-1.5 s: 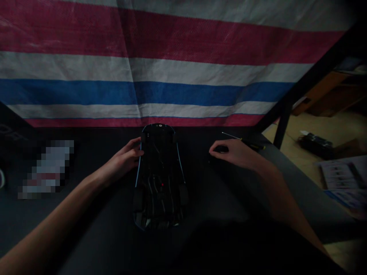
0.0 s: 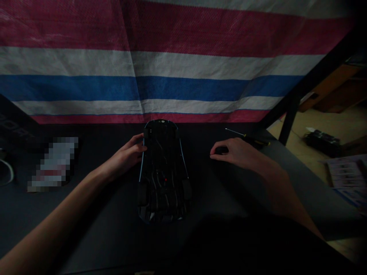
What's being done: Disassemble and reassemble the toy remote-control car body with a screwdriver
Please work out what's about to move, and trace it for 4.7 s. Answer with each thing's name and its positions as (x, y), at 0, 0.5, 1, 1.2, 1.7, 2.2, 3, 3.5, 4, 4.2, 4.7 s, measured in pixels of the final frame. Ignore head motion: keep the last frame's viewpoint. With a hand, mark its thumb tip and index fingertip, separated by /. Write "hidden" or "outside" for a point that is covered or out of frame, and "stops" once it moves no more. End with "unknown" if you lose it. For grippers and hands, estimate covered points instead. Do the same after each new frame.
black-handled screwdriver: (221, 150) (214, 152) (213, 150) (209, 151) (209, 146) (152, 149) (150, 147) (149, 151) (150, 150) (151, 149) (151, 146)
right hand: (211, 156)/(211, 157) (209, 156)/(208, 155) (207, 154)/(205, 153) (205, 155)/(204, 152) (203, 149)/(200, 148) (146, 159)/(150, 156) (141, 155)/(145, 153) (145, 161)/(144, 160) (143, 160)/(145, 158) (143, 159)/(145, 155) (141, 154)/(141, 152)

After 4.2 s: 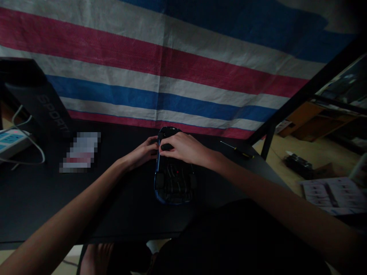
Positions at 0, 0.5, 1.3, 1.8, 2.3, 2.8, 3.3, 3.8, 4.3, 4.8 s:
black-handled screwdriver: (167, 147) (168, 145) (173, 130) (172, 130) (172, 133) (168, 134) stops
right hand: (161, 154)/(161, 152) (160, 150)/(159, 149) (161, 129)/(164, 134) (162, 131)/(163, 135) (163, 131)/(164, 135) (160, 134)/(159, 134) stops

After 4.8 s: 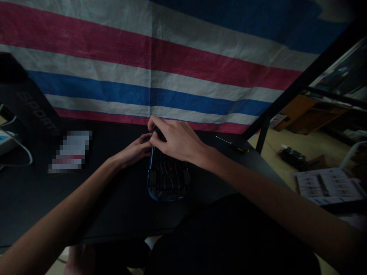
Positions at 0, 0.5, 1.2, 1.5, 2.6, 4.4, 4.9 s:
black-handled screwdriver: (159, 133) (158, 133) (156, 133) (158, 133) (154, 132) (193, 163) (193, 163)

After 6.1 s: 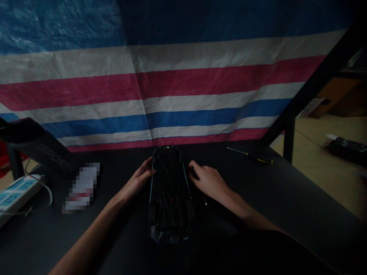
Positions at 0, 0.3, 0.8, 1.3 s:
black-handled screwdriver: (196, 180) (194, 169) (198, 159) (204, 159)
right hand: (191, 174)/(188, 171) (187, 166)/(190, 163) (201, 159)/(205, 153) (206, 159)/(211, 154)

